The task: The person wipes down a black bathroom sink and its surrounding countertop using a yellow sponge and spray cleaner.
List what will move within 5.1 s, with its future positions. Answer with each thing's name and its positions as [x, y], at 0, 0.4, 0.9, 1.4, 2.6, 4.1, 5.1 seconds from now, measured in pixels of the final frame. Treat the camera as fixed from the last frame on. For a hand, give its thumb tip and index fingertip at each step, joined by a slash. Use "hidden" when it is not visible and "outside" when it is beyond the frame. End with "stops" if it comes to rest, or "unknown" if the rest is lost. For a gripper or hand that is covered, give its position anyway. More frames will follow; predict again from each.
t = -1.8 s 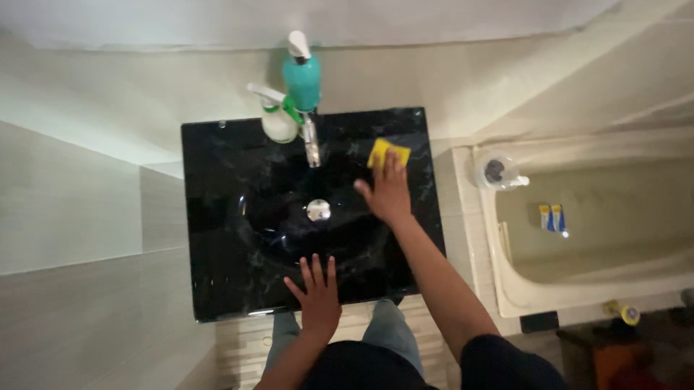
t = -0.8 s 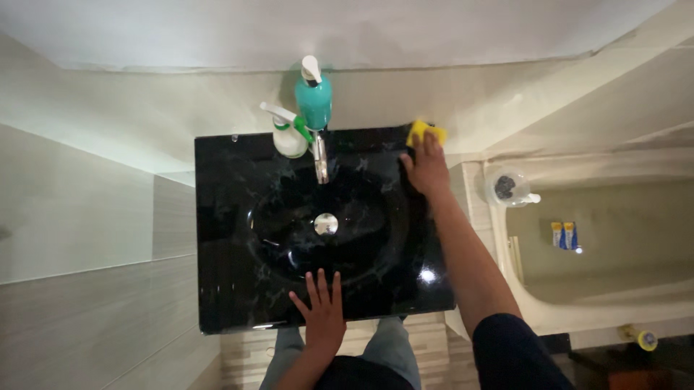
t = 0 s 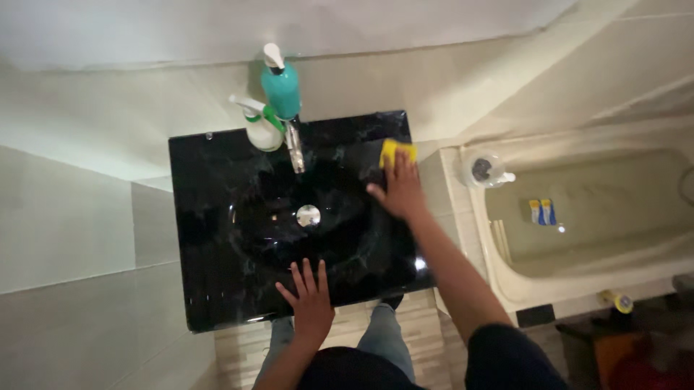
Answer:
yellow sponge: [398, 155] [394, 271] [388, 247] [382, 246] [326, 289] [319, 240] [318, 181]
left hand: [319, 298]/[318, 262] [322, 303]/[317, 262] [326, 307]/[316, 263] [332, 314]/[315, 265] [306, 333]/[278, 294] [311, 337]/[281, 290] [309, 331]/[281, 285]
right hand: [369, 187]/[389, 154] [375, 299]/[383, 270] [366, 275]/[377, 250] [359, 275]/[368, 248] [320, 327]/[319, 290] [301, 259]/[316, 247] [321, 203]/[316, 185]

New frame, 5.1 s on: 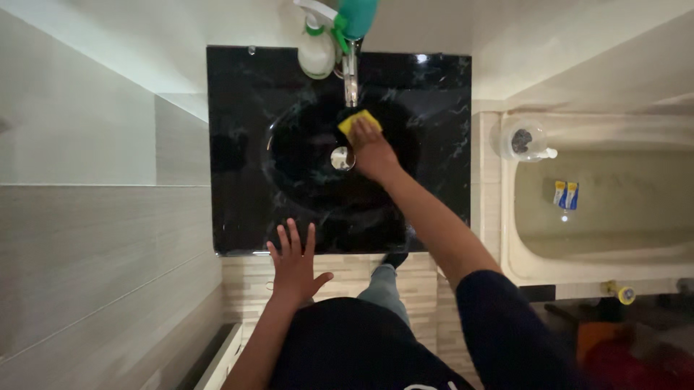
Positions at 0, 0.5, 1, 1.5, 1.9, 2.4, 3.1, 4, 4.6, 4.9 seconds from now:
yellow sponge: [359, 126] [352, 117] [401, 146] [422, 135] [382, 198] [333, 214] [381, 161] [307, 168] [297, 178] [292, 129]
left hand: [332, 275]/[310, 225] [330, 270]/[310, 222] [333, 269]/[313, 221] [334, 271]/[311, 222] [334, 270]/[311, 220] [333, 270]/[312, 220] [332, 269]/[312, 218] [333, 263]/[314, 215] stops
right hand: [358, 149]/[356, 129] [354, 144]/[350, 122] [374, 168]/[393, 145] [388, 164]/[410, 137] [357, 228]/[376, 201] [311, 246]/[324, 214] [379, 179]/[379, 171] [309, 196]/[299, 173] [305, 204]/[291, 183] [301, 170]/[289, 140]

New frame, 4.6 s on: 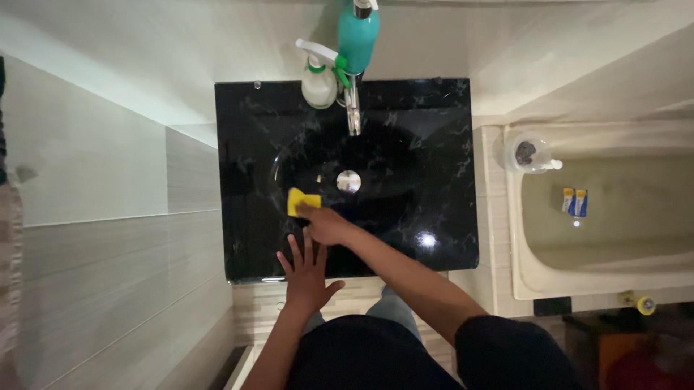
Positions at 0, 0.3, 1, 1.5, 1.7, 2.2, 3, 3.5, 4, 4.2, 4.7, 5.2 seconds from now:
yellow sponge: [304, 203] [296, 156] [271, 181] [310, 209] [317, 181] [388, 198] [351, 223] [396, 238] [373, 249] [373, 272] [356, 287] [363, 263]
left hand: [343, 285]/[322, 239] [339, 283]/[319, 237] [333, 288]/[302, 244] [332, 290]/[304, 246] [333, 291]/[303, 247] [332, 290]/[303, 244] [333, 289]/[305, 244] [326, 292]/[303, 246] [317, 285]/[301, 245] [315, 283]/[301, 245] [298, 281]/[305, 248] [324, 279]/[321, 259]
right hand: [312, 227]/[298, 208] [307, 195]/[294, 167] [291, 208]/[269, 184] [310, 241]/[303, 215] [316, 205]/[306, 191] [381, 219]/[385, 216] [349, 245]/[351, 237] [362, 270]/[392, 234] [351, 288]/[367, 248] [362, 314]/[367, 275] [345, 323]/[357, 288] [357, 286]/[358, 263]

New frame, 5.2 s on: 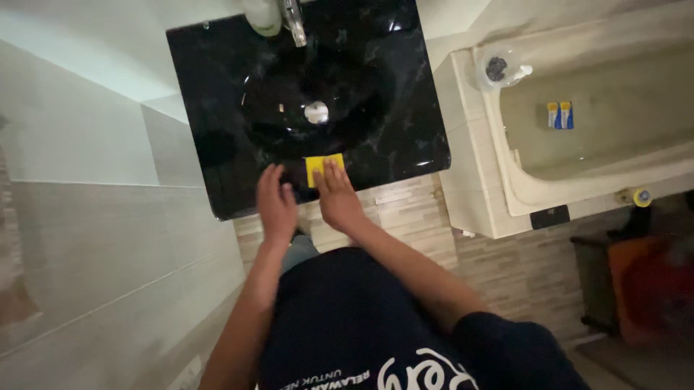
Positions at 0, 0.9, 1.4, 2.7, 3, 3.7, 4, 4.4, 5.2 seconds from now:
yellow sponge: [324, 169] [285, 168] [289, 150] [283, 152] [343, 141] [284, 169] [306, 182] [280, 189] [272, 186]
left hand: [286, 187]/[279, 169] [324, 184]/[295, 160] [322, 168]/[298, 142] [289, 156]/[292, 143] [344, 157]/[344, 129] [278, 185]/[283, 157] [303, 194]/[310, 170] [273, 199]/[280, 177] [269, 202]/[271, 175]
right hand: [324, 194]/[319, 170] [457, 258]/[462, 251] [413, 235]/[416, 228] [410, 251]/[412, 251] [414, 245]/[415, 243] [404, 239]/[405, 236] [404, 237]/[406, 233] [409, 246]/[408, 245] [407, 239]/[406, 237]

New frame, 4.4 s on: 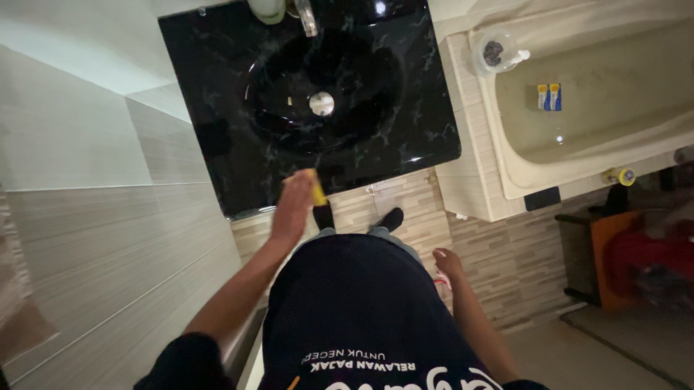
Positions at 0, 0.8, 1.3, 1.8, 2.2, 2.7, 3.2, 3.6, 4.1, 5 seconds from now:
yellow sponge: [308, 187] [299, 185] [262, 144] [314, 170] [282, 156] [258, 134] [295, 148] [303, 153] [256, 143] [295, 143]
left hand: [301, 197]/[308, 176] [296, 200]/[299, 174] [265, 160]/[262, 129] [312, 182]/[323, 156] [294, 165]/[294, 147] [291, 156]/[269, 126] [328, 174]/[306, 142] [334, 178]/[312, 147] [293, 158]/[267, 133] [325, 155]/[308, 139]
right hand: [429, 246]/[427, 244] [427, 238]/[426, 237] [426, 240]/[426, 238] [420, 235]/[420, 233] [422, 233]/[425, 228] [424, 230]/[425, 227] [425, 229]/[427, 226] [437, 198]/[454, 181] [412, 165]/[455, 135] [415, 166]/[461, 133]

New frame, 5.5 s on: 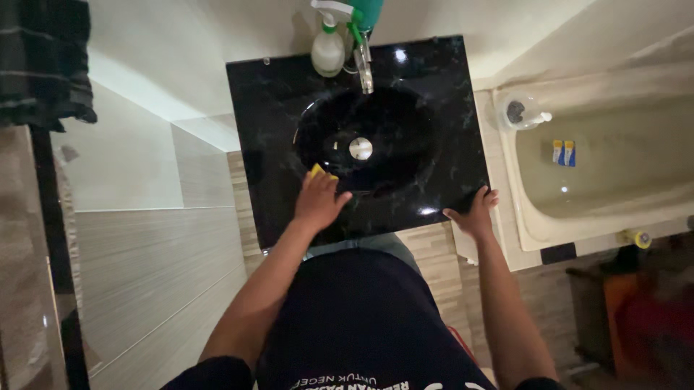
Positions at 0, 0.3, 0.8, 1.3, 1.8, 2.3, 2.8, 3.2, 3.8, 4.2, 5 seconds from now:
yellow sponge: [322, 177] [324, 179] [338, 182] [322, 191] [315, 200] [296, 203] [293, 206] [306, 220] [285, 223] [283, 227] [327, 197]
left hand: [351, 194]/[334, 177] [353, 199]/[338, 177] [366, 208]/[348, 182] [347, 224]/[329, 187] [342, 232]/[323, 195] [329, 230]/[304, 197] [323, 232]/[300, 199] [320, 241]/[315, 213] [294, 240]/[294, 216] [286, 243]/[294, 221] [325, 216]/[337, 196]
right hand: [440, 211]/[490, 184] [452, 191]/[492, 183] [465, 177]/[496, 184] [466, 179]/[496, 183] stops

